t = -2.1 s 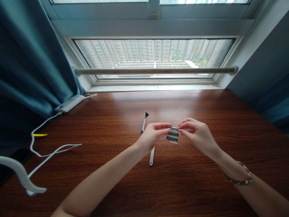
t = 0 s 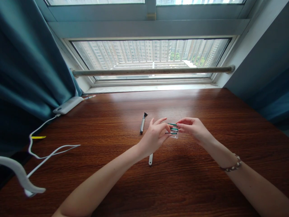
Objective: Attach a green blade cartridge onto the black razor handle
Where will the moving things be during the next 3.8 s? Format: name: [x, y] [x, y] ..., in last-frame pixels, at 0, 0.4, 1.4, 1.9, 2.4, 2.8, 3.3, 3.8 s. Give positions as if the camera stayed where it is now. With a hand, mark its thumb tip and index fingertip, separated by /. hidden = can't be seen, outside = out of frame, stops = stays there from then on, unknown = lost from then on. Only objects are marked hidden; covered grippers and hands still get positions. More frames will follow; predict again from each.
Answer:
clear plastic cartridge tray: [173, 130] [176, 125] [184, 120] stops
green blade cartridge: [172, 133] [166, 120] [166, 126] [159, 140] [148, 132] [146, 129] [147, 129] [149, 133]
white toothbrush: [151, 156] [151, 156] [151, 156] [151, 156] [151, 156] [157, 138] [159, 136] [160, 136]
left hand: [171, 134]/[171, 135] [165, 123]/[162, 124] [167, 129]/[163, 128] [162, 149]/[161, 134] [150, 138]/[149, 127] [142, 130]/[148, 128] [142, 130]/[149, 131] [147, 137]/[150, 131]
right hand: [178, 125]/[177, 124] [181, 121]/[181, 120] [171, 127]/[168, 121] [159, 138]/[159, 136] [153, 144]/[158, 147] [161, 138]/[163, 142] [170, 146]/[165, 136] [171, 146]/[166, 136]

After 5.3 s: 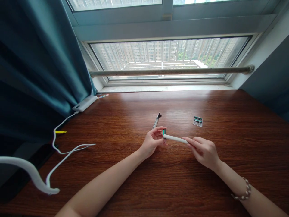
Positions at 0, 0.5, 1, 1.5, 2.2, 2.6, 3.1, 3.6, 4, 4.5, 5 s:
white toothbrush: [180, 140] [180, 141] [181, 140] [181, 139] [183, 133] [182, 136] [182, 137] [181, 138] [181, 136] [181, 136] [180, 141]
left hand: [167, 141]/[166, 129] [168, 143]/[167, 131] [167, 143]/[166, 130] [167, 142]/[166, 132] [169, 145]/[168, 137] [169, 145]/[168, 132] [169, 146]/[169, 134] [170, 144]/[168, 133] [170, 147]/[166, 136] [168, 142]/[167, 130] [169, 142]/[168, 130]
right hand: [190, 145]/[184, 139] [190, 146]/[184, 140] [191, 146]/[186, 140] [192, 144]/[187, 138] [193, 141]/[190, 135] [193, 142]/[188, 136] [192, 143]/[187, 136] [192, 143]/[187, 136] [192, 143]/[187, 136] [192, 142]/[187, 136] [191, 146]/[185, 139]

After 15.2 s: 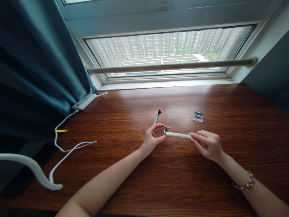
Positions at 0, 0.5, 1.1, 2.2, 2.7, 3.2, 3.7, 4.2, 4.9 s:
white toothbrush: [182, 135] [182, 133] [184, 131] [181, 135] [183, 131] [182, 133] [183, 130] [190, 122] [198, 124]
left hand: [167, 138]/[165, 128] [170, 140]/[168, 128] [168, 136]/[168, 128] [169, 139]/[168, 126] [169, 139]/[168, 126] [169, 137]/[168, 126] [169, 137]/[170, 131] stops
right hand: [193, 140]/[188, 135] [193, 139]/[188, 134] [194, 137]/[190, 132] [192, 140]/[187, 135] [193, 137]/[188, 132] [193, 138]/[188, 133] [193, 137]/[189, 132] [197, 129]/[195, 127] [202, 129]/[201, 130]

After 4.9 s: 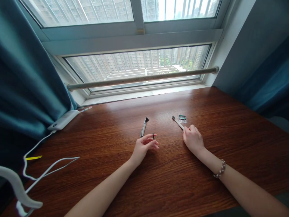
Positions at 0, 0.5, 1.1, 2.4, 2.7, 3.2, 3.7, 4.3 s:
green blade cartridge: [154, 137] [154, 139] [151, 136] [151, 137] [152, 137] [153, 134] [153, 130] [152, 135]
black and silver razor handle: [144, 128] [144, 128] [144, 128] [144, 128] [144, 128] [143, 128] [150, 133] [150, 137]
left hand: [155, 141]/[156, 136] [156, 144]/[156, 142] [151, 140]/[155, 140] [149, 137]/[151, 132] [150, 137]/[152, 132] [144, 133]/[140, 135] [149, 141]/[147, 143] [154, 146]/[149, 136]
right hand: [185, 131]/[185, 131] [187, 132]/[190, 134] [153, 136]/[149, 129] [152, 142]/[150, 132] [152, 141]/[152, 134] [152, 139]/[153, 131] [154, 136]/[153, 128] [153, 142]/[151, 131]

